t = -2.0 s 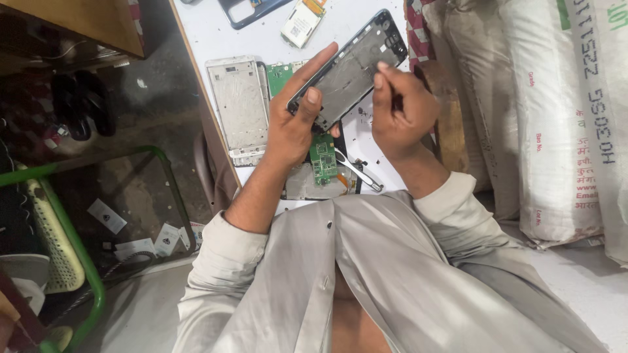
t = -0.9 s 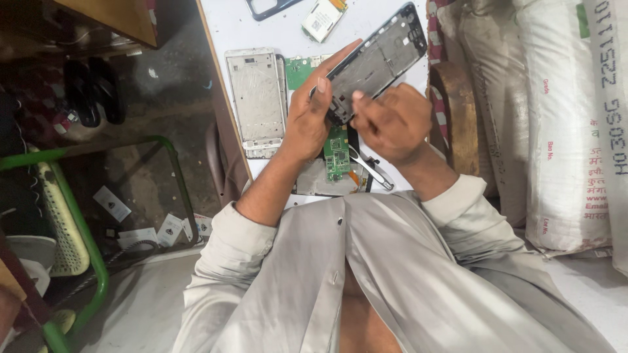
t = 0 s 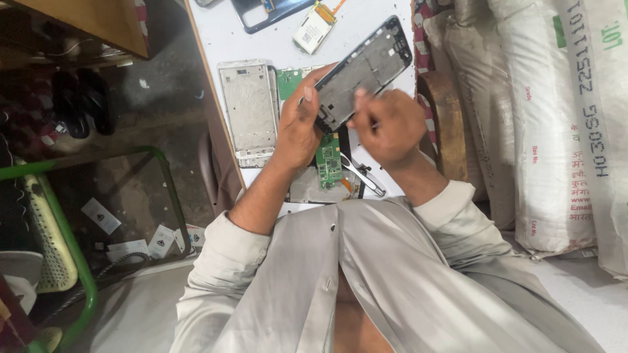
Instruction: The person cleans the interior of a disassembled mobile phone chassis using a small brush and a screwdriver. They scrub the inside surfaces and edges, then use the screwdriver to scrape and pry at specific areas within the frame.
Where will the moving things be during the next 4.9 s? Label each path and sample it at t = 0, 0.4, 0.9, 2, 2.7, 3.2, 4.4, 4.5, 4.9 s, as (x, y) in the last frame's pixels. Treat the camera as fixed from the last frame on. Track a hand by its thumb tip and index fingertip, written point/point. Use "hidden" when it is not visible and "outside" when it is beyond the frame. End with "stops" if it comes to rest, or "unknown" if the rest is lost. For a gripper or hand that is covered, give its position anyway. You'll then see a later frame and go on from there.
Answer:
small metal scraper blade: hidden (370, 72) (355, 84) (351, 79) (351, 80) (358, 75) (355, 82) (361, 73) (354, 82)
left hand: (305, 89)/(338, 69) (304, 91)/(338, 72) (303, 89)/(336, 67) (307, 88)/(338, 63) (317, 86)/(336, 69) (325, 87)/(338, 68) stops
right hand: (356, 96)/(363, 103) (375, 83)/(378, 77) (360, 91)/(362, 83) (362, 88)/(357, 78) (361, 89)/(359, 80) (366, 84)/(364, 73) (366, 85)/(361, 77) (372, 79)/(370, 70) (366, 87)/(361, 79)

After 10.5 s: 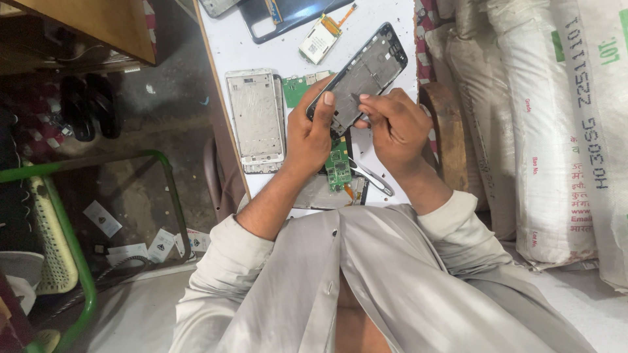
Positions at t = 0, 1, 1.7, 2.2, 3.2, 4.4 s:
black phone chassis with grey metal plate: (358, 79) (360, 83) (361, 83) (366, 86) (371, 97) (363, 75)
small metal scraper blade: (355, 98) (356, 99) (357, 102) (360, 102) (366, 110) (367, 98)
left hand: (331, 93)/(337, 77) (331, 98)/(342, 84) (334, 95)/(341, 81) (341, 97)/(349, 85) (348, 92)/(360, 81) (338, 97)/(343, 72)
right hand: (362, 105)/(366, 98) (365, 104)/(367, 98) (364, 107)/(366, 100) (374, 102)/(369, 99) (377, 99)/(375, 105) (375, 105)/(377, 99)

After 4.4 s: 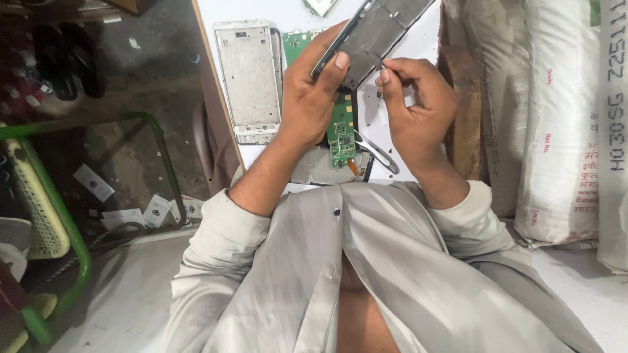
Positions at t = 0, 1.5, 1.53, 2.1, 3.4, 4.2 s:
black phone chassis with grey metal plate: (373, 34) (357, 39) stops

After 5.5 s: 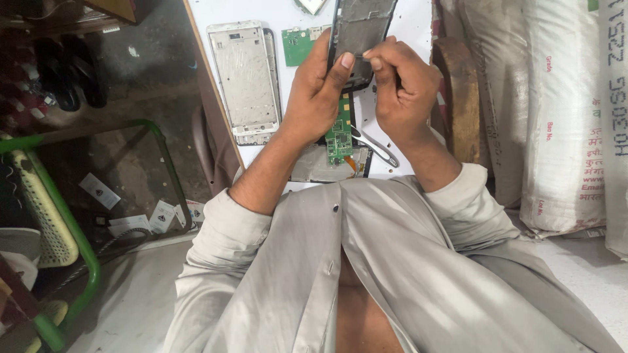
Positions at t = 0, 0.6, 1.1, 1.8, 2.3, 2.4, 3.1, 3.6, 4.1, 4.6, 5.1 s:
black phone chassis with grey metal plate: (360, 29) (359, 28) (358, 28) (356, 27) (348, 20) (347, 20) (349, 30) stops
small metal scraper blade: (361, 58) (359, 59) (358, 63) (355, 62) (358, 59) (355, 58) (352, 63) stops
left hand: (350, 56)/(355, 34) (347, 56)/(352, 32) (346, 57)/(352, 33) (344, 55)/(351, 32) (341, 50)/(355, 19) (339, 50)/(356, 21) (322, 49)/(344, 24) (324, 46)/(354, 24) (325, 45)/(353, 20) (326, 46)/(357, 22) (327, 46)/(357, 23)
right hand: (374, 54)/(370, 55) (370, 58)/(368, 59) (369, 59)/(366, 58) (366, 61)/(364, 59) (370, 59)/(366, 55) (365, 60)/(363, 56) (363, 61)/(360, 61) stops

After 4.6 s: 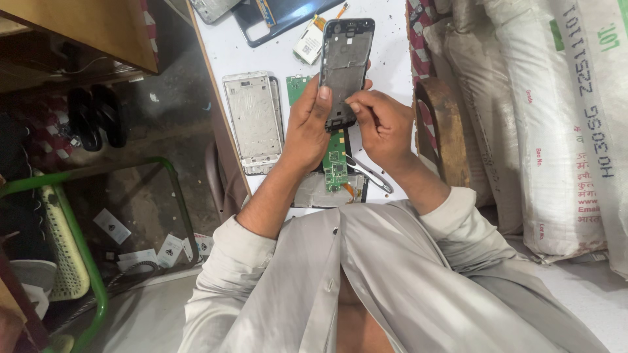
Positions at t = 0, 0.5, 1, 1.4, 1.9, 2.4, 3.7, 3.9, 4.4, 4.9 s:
small metal scraper blade: (343, 103) (344, 103) (341, 112) (342, 107) (341, 108) (342, 108) (343, 110) (345, 110) (380, 87) (416, 60)
left hand: (324, 88)/(350, 67) (324, 88)/(350, 69) (323, 87)/(349, 67) (325, 87)/(351, 69) (325, 87)/(350, 68) (324, 86)/(349, 66) (322, 82)/(347, 64) (321, 82)/(345, 65) (315, 79)/(344, 56) (312, 81)/(342, 56)
right hand: (354, 102)/(351, 99) (354, 102)/(351, 100) (348, 110)/(347, 107) (352, 104)/(351, 102) (352, 104)/(349, 103) (351, 104)/(348, 103) (349, 107)/(350, 106) (351, 106)/(351, 106) (396, 88)/(388, 86) (429, 67)/(423, 58)

